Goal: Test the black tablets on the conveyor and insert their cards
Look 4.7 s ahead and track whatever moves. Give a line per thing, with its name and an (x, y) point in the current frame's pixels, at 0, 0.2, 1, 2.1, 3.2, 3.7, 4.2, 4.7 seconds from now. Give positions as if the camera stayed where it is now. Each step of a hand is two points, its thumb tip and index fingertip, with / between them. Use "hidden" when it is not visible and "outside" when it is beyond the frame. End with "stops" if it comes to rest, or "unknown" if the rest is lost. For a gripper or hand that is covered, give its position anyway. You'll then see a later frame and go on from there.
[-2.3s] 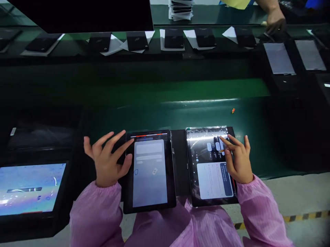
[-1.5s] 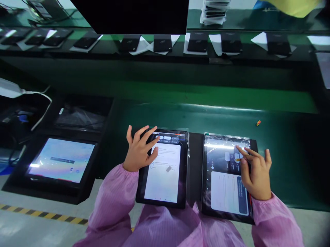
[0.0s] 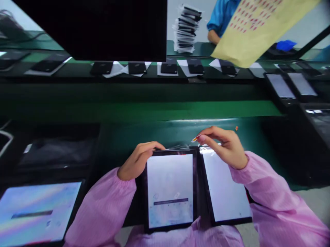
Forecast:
black tablet: (171, 189) (170, 192) (171, 194) (171, 196) (167, 195) (168, 194) (164, 181) (172, 186)
SIM card with red tab: (195, 139) (186, 144) (188, 150) (187, 154) (169, 158) (165, 159) (160, 139) (160, 139)
left hand: (152, 151)/(164, 154) (155, 153)/(169, 150) (165, 161)/(174, 162) (169, 161)/(162, 158) (157, 153)/(157, 157) (153, 151)/(151, 160) (155, 134)/(156, 139) (211, 139)/(212, 142)
right hand: (199, 138)/(196, 140) (186, 143)/(187, 145) (183, 148)/(188, 152) (184, 153)/(187, 157) (161, 156)/(163, 159) (161, 159)/(164, 164) (208, 116)/(206, 117) (231, 127)/(235, 127)

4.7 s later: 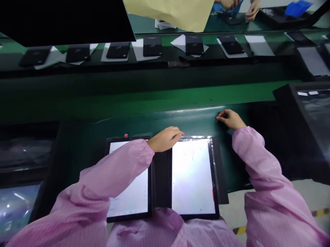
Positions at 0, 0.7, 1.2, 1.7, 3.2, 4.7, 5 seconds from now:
black tablet: (193, 177) (192, 175) (189, 171) (197, 179) (196, 183) (201, 182) (196, 178)
SIM card with red tab: (218, 119) (216, 158) (229, 156) (247, 153) (220, 144) (192, 146) hidden
left hand: (182, 134)/(185, 136) (186, 134)/(189, 138) (188, 128)/(190, 138) (200, 142)/(209, 144) (205, 154)/(199, 150) (185, 143)/(178, 143) (174, 135)/(174, 132)
right hand: (214, 117)/(219, 118) (221, 155)/(219, 155) (220, 230)/(213, 227) (252, 156)/(256, 152) (225, 139)/(224, 141) (189, 148)/(196, 153) (185, 130)/(183, 125)

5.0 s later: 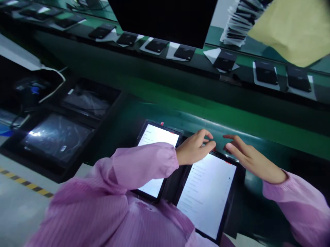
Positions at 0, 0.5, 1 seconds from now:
black tablet: (156, 154) (151, 161) (151, 161)
left hand: (214, 144)/(212, 141) (133, 191)/(125, 160) (135, 195)/(127, 162)
right hand: (225, 144)/(221, 139) (157, 122)/(163, 126) (158, 125)/(163, 126)

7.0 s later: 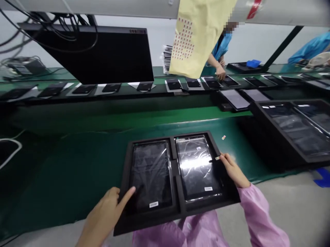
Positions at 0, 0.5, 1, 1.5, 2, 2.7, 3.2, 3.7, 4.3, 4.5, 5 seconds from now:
SIM card with red tab: (217, 158) (204, 145) (204, 143) (202, 158) (193, 174) (204, 155) (209, 156) hidden hidden hidden (201, 151)
left hand: (129, 190)/(126, 190) (167, 145)/(167, 143) (166, 145)/(164, 142) (148, 152)/(150, 147) (142, 178)/(139, 170) (144, 170)/(146, 161) (146, 173)/(144, 167) (153, 156)/(156, 149) (153, 157)/(157, 149) (153, 156)/(157, 148) (161, 161)/(165, 152)
right hand: (220, 153)/(220, 158) (206, 143)/(205, 146) (209, 140)/(206, 143) (203, 157)/(201, 158) (197, 172)/(196, 173) (206, 156)/(204, 156) (212, 157)/(211, 158) (208, 148)/(206, 149) (203, 150)/(203, 152) stops

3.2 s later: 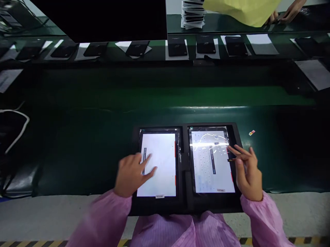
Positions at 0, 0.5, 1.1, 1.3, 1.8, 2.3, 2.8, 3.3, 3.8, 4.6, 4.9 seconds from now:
SIM card with red tab: (232, 160) hidden hidden hidden (220, 150) (236, 146) (236, 143) (222, 134) (186, 138) (182, 138) (182, 138)
black tablet with white label: (158, 164) (158, 164) (158, 164) (158, 164) (158, 164) (158, 164) (158, 164) (157, 166) (137, 175) (131, 182) (129, 183)
left hand: (153, 165)/(151, 157) (161, 147)/(165, 139) (160, 148)/(166, 138) (161, 147)/(166, 138) (170, 153)/(176, 144) (157, 149)/(161, 141) (164, 149)/(167, 140) (155, 138)/(155, 133) (132, 141)/(137, 146) (144, 148)/(144, 148) (144, 148)/(144, 151)
right hand: (236, 162)/(234, 162) (230, 147)/(228, 149) (223, 148)/(221, 150) (222, 148)/(221, 150) (224, 148)/(223, 151) (236, 147)/(239, 147) (235, 144)/(240, 147) (218, 135)/(218, 136) (165, 133)/(165, 135) (156, 137)/(161, 139) (157, 137)/(161, 140)

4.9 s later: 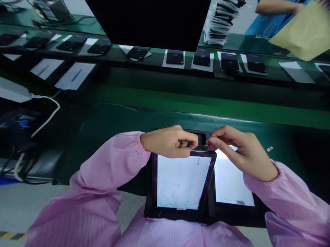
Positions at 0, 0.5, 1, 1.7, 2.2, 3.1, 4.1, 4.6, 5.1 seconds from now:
SIM card with red tab: (207, 145) (183, 150) (185, 152) (177, 114) stops
SIM card with red tab: (270, 148) (270, 148) (270, 148) (270, 148) (270, 148) (322, 155) (308, 155) (305, 154) (283, 156)
black tablet with white label: (183, 180) (183, 184) (180, 183) (181, 178) (182, 147) (187, 135) stops
black tablet with white label: (234, 176) (234, 176) (234, 176) (234, 176) (234, 176) (272, 182) (272, 190) (272, 188) (280, 189)
left hand: (187, 150)/(189, 153) (177, 144)/(169, 145) (176, 147)/(170, 146) (166, 128)/(169, 134) (175, 104)/(172, 105) (279, 156)/(286, 161) (281, 161)/(282, 161) (281, 157)/(284, 159) (267, 150)/(266, 149)
right hand: (210, 142)/(212, 144) (184, 148)/(186, 152) (184, 150)/(186, 153) (190, 139)/(189, 137) (268, 148)/(273, 149) outside (313, 158)/(314, 157) (312, 153)/(308, 154) (288, 153)/(287, 156)

